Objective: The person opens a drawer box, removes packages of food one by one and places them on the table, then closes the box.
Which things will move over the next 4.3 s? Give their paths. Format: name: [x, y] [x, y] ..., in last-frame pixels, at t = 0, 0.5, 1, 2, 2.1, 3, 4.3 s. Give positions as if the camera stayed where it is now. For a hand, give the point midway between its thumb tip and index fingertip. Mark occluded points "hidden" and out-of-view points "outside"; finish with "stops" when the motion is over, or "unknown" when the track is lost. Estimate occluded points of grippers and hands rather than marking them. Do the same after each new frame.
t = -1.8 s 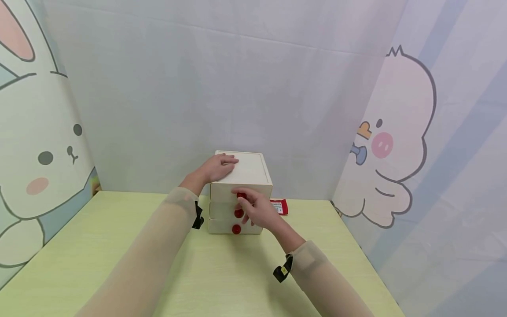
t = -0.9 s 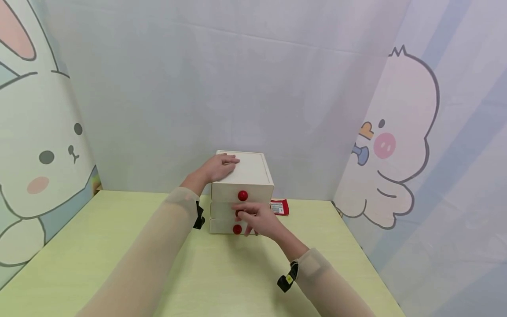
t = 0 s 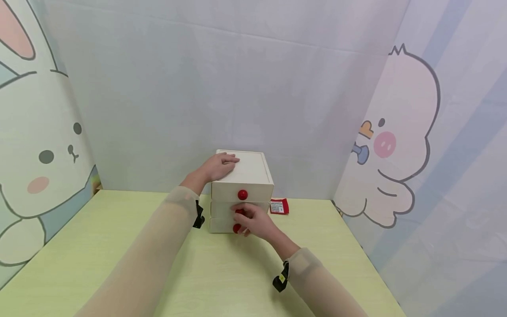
white drawer with red knob: [234, 210] [234, 211] [234, 211] [236, 213] [236, 214] [239, 219] [240, 225]
right hand: [232, 217] [232, 217] [232, 218] [230, 224] [231, 225] [233, 236] [234, 246]

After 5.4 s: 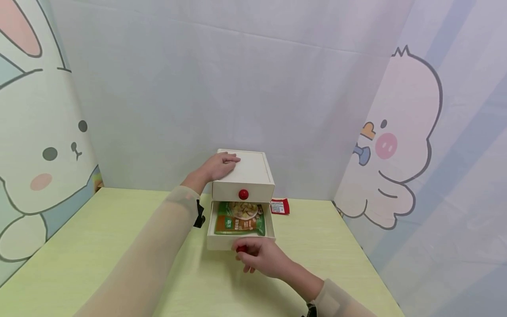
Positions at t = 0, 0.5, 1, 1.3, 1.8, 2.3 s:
right hand: [233, 258] [234, 263] [233, 269] [233, 272] stops

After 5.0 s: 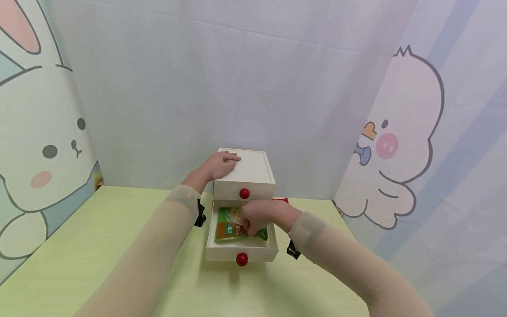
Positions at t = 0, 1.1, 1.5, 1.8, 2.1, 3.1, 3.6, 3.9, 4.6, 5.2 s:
green and orange food packet: [241, 224] [247, 216] [252, 221] [259, 222] [271, 217] [303, 214] [313, 213] [315, 217] [310, 217] [309, 216]
right hand: [250, 237] [258, 227] [266, 233] [273, 236] [286, 232] [317, 222] [323, 219] [325, 225] [312, 226] [317, 233]

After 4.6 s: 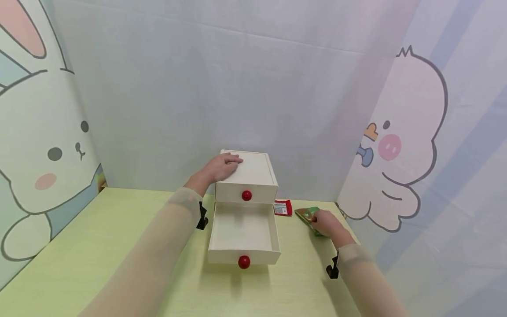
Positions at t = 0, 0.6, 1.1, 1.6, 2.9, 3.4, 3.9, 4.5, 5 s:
right hand: [315, 228] [320, 235] [314, 228] [312, 226] [297, 212] [277, 226] [253, 262] [241, 284] [239, 277]

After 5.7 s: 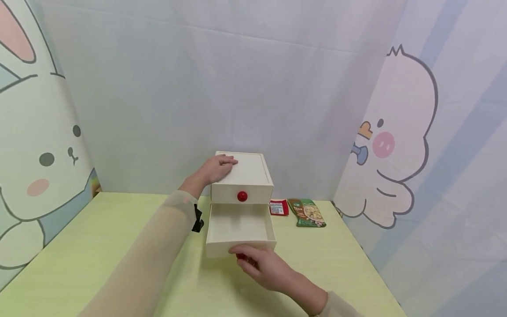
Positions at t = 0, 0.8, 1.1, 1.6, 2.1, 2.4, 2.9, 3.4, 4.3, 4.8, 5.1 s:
white drawer with red knob: [241, 234] [240, 228] [240, 226] [239, 222] [239, 218] [238, 216] [237, 212] stops
right hand: [233, 262] [232, 251] [232, 248] [231, 240] [231, 233] [231, 230] [230, 225] [231, 221] [230, 231] [233, 240] [232, 239]

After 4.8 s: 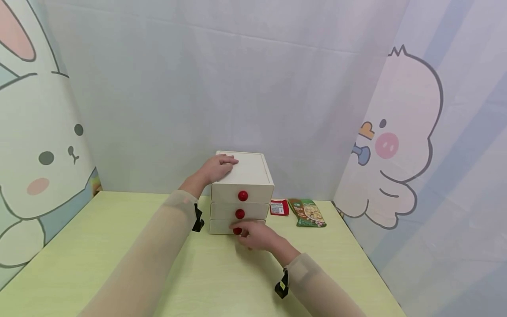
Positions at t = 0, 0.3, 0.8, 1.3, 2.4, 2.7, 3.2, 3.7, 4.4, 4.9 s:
white drawer with red knob: [234, 227] [234, 227] [234, 228] [235, 227] [235, 226] [235, 229] [237, 233] [238, 237] [239, 240] [239, 244]
right hand: [234, 239] [232, 239] [232, 238] [232, 237] [233, 239] [233, 243] [233, 251] [234, 257] [235, 261] [236, 270]

